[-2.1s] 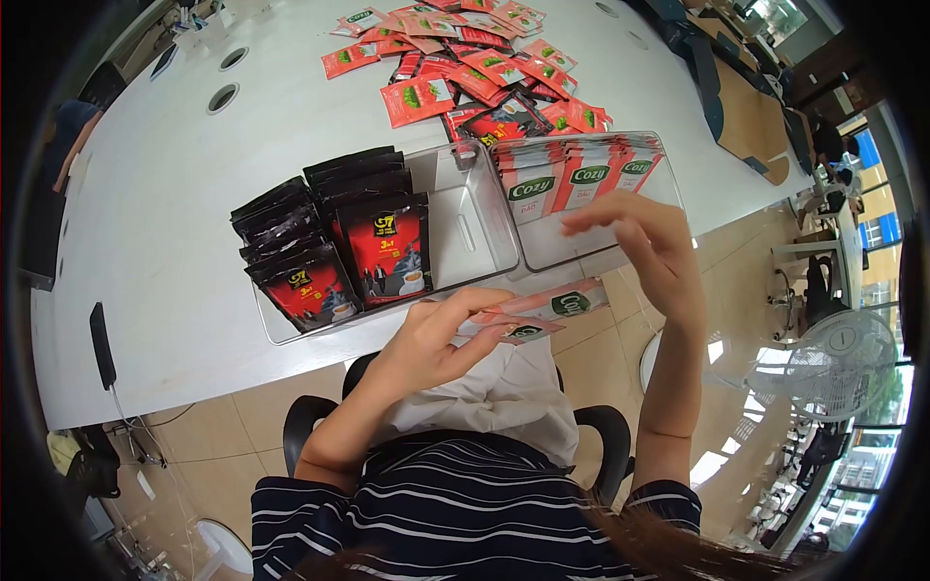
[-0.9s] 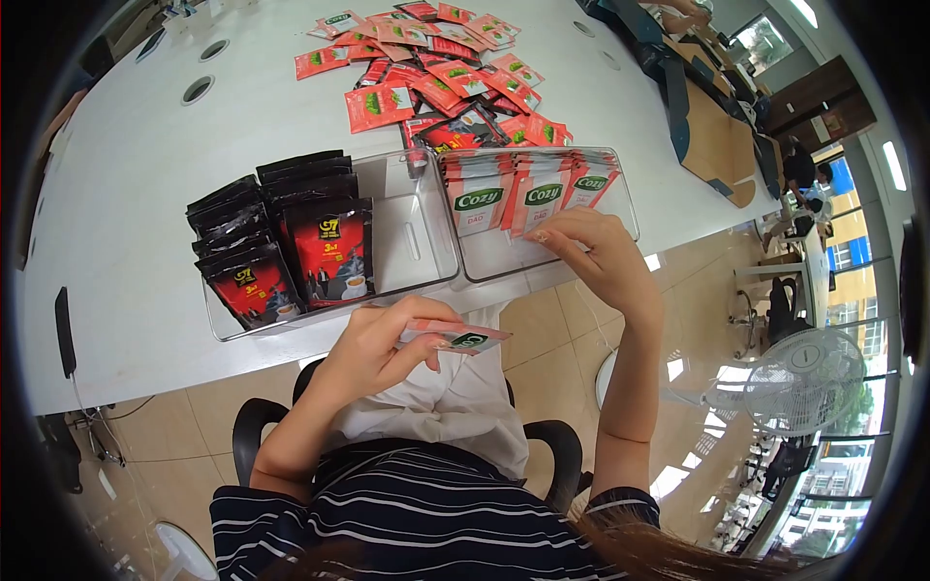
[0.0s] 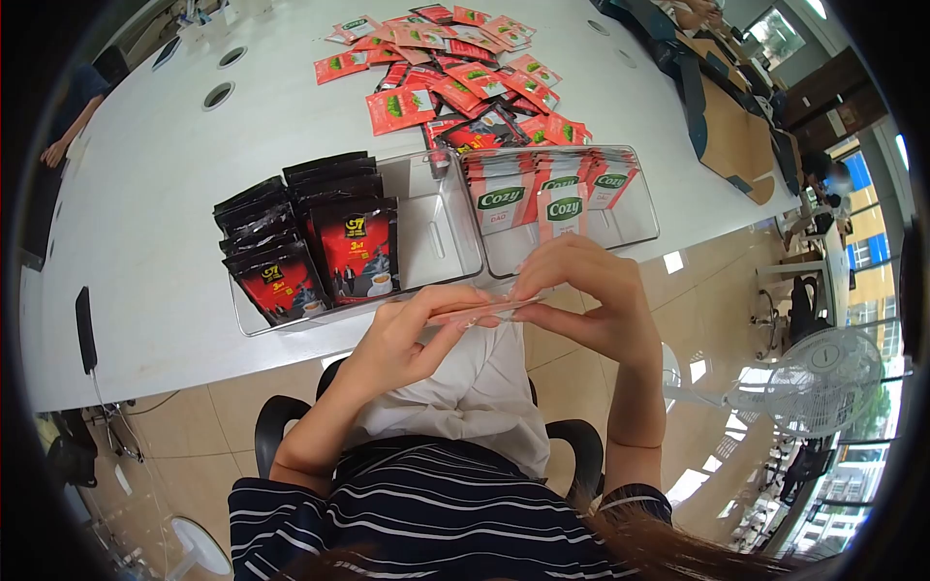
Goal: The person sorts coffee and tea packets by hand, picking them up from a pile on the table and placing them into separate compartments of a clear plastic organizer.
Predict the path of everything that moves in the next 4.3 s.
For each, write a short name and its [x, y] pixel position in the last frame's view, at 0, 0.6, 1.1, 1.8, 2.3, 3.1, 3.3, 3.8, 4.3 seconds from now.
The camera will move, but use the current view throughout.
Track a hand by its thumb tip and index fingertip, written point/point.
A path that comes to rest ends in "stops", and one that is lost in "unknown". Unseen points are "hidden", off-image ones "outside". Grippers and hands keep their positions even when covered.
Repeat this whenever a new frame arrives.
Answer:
pink Cozy tea packet: [562, 214] [562, 214] [562, 214] [562, 196] stops
pink Cozy tea packet: [482, 311] [618, 194] [610, 190] stops
left hand: [466, 325]/[474, 290] [480, 338]/[486, 278] [475, 335]/[488, 280] [483, 342]/[490, 281] [468, 386]/[494, 325] [416, 77]/[396, 68] [436, 90]/[412, 79] [388, 25]/[386, 6] [477, 65]/[470, 48]
right hand: [530, 315]/[530, 287] [654, 200]/[645, 185] [591, 260]/[585, 253] [585, 241]/[570, 216] [688, 187]/[644, 161] [683, 191]/[635, 171] [681, 188]/[633, 171] stops

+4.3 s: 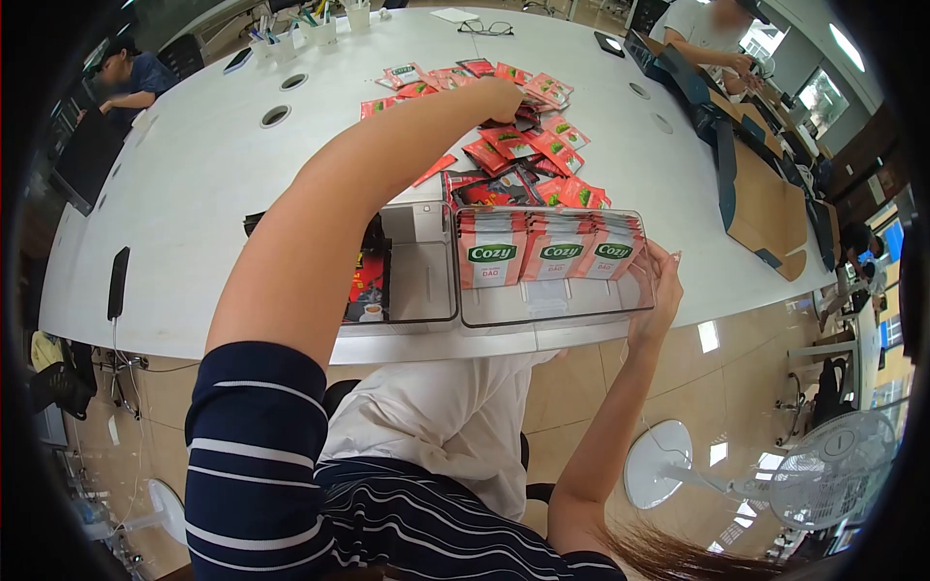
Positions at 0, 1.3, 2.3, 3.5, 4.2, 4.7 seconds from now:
bunch of black and red coffee packets: hidden hidden [318, 65] [218, 349] [194, 285] [198, 281]
black and red G7 coffee packet: hidden hidden hidden [431, 269] [323, 289] [332, 277]
black and red G7 coffee packet: hidden hidden hidden [243, 357] [204, 289] [205, 288]

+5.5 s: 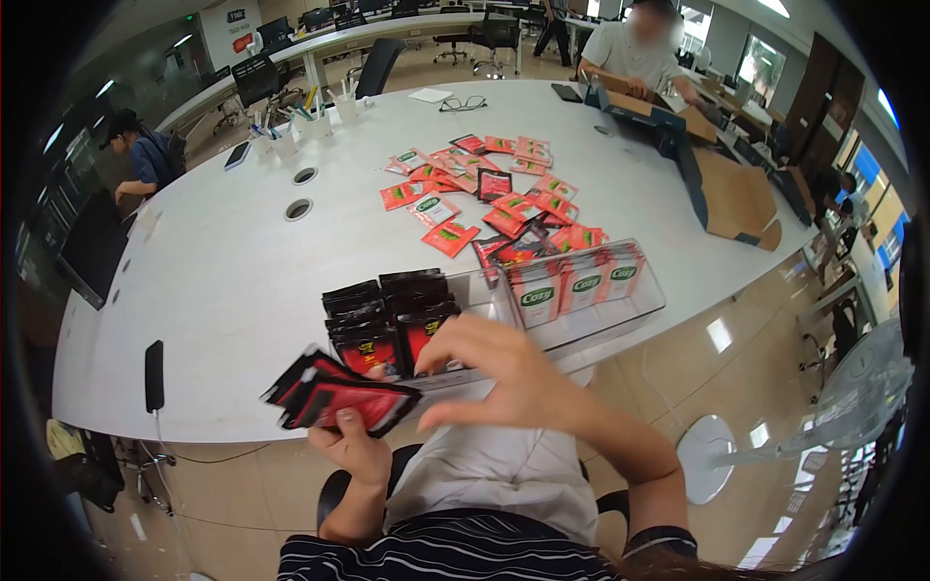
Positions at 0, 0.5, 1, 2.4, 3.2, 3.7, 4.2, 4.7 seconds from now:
bunch of black and red coffee packets: [340, 395] [400, 363] [343, 369] [298, 360] [314, 356] [297, 358] [430, 401] [496, 276]
black and red G7 coffee packet: [353, 405] [441, 346] [481, 307] [429, 341] [429, 348] [429, 344] stops
left hand: [342, 405]/[329, 371] [389, 384]/[389, 347] [318, 383]/[323, 353] [280, 363]/[290, 353] [297, 357]/[296, 338] [288, 366]/[273, 352] [416, 414]/[424, 407] [439, 351]/[424, 299]
right hand: [428, 401]/[436, 361] [467, 372]/[480, 361] [507, 329]/[514, 314] [450, 319]/[433, 322] [437, 353]/[393, 269] [422, 348]/[393, 266] [432, 387]/[415, 361] [502, 285]/[511, 262]

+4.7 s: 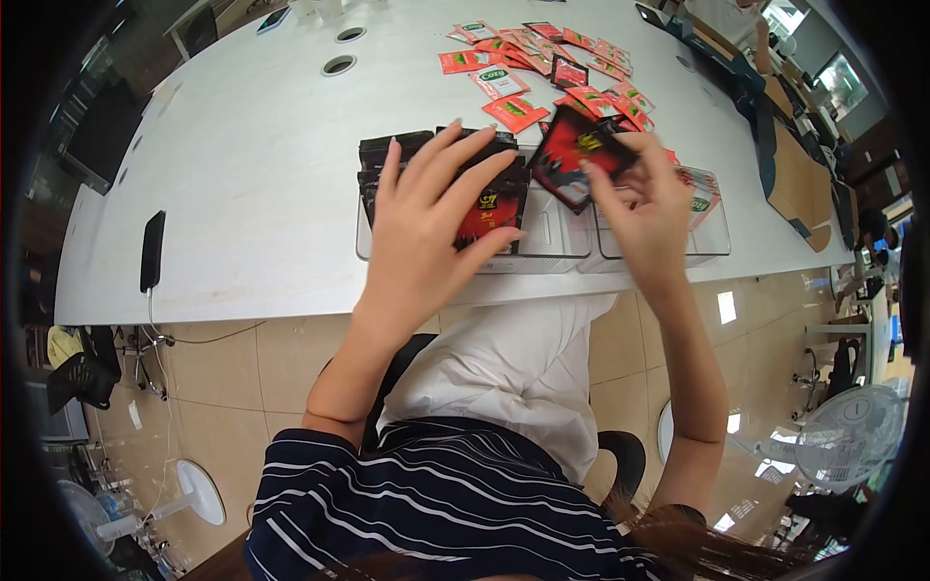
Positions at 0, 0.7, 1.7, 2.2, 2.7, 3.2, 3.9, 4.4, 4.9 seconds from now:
bunch of black and red coffee packets: [581, 158] [545, 166] stops
bunch of pink tea packets: [514, 112] [514, 112] [514, 112] [514, 112] [514, 112] [511, 110] [561, 91] [594, 81] [647, 123]
left hand: [503, 229]/[502, 157] [513, 213]/[512, 142] [515, 210]/[511, 142] [521, 211]/[516, 146] [514, 93]/[522, 78] [516, 118]/[500, 93] [601, 106]/[595, 97] [607, 72]/[607, 67] [638, 126]/[649, 123]
right hand: [594, 168]/[611, 144] [545, 173]/[550, 144] [558, 151]/[562, 127] [756, 199]/[723, 182] [747, 208]/[713, 193] [738, 205]/[715, 192] [729, 207]/[716, 194] stops

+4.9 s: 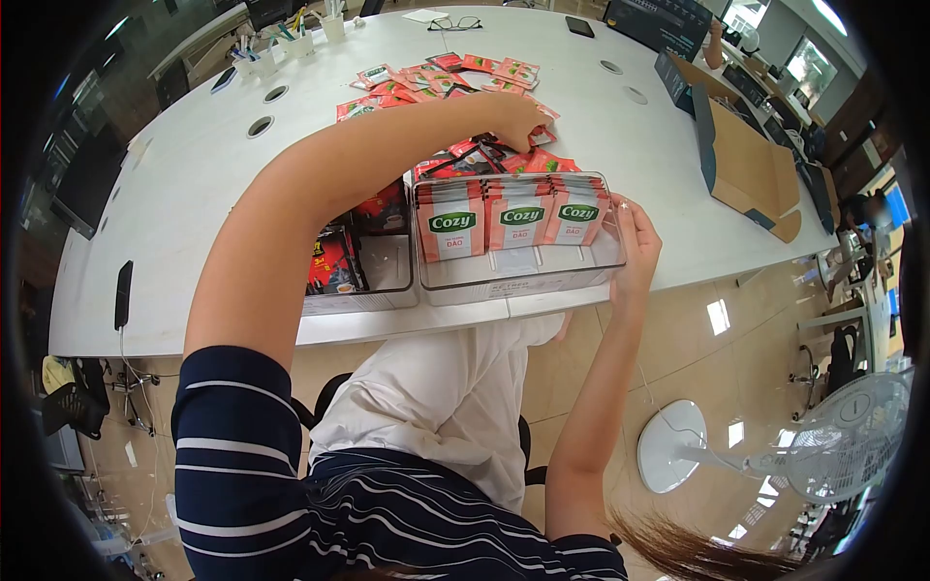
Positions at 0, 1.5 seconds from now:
bunch of pink tea packets: [539, 135] [464, 81]
left hand: [527, 140]/[543, 134] [463, 65]/[457, 64]

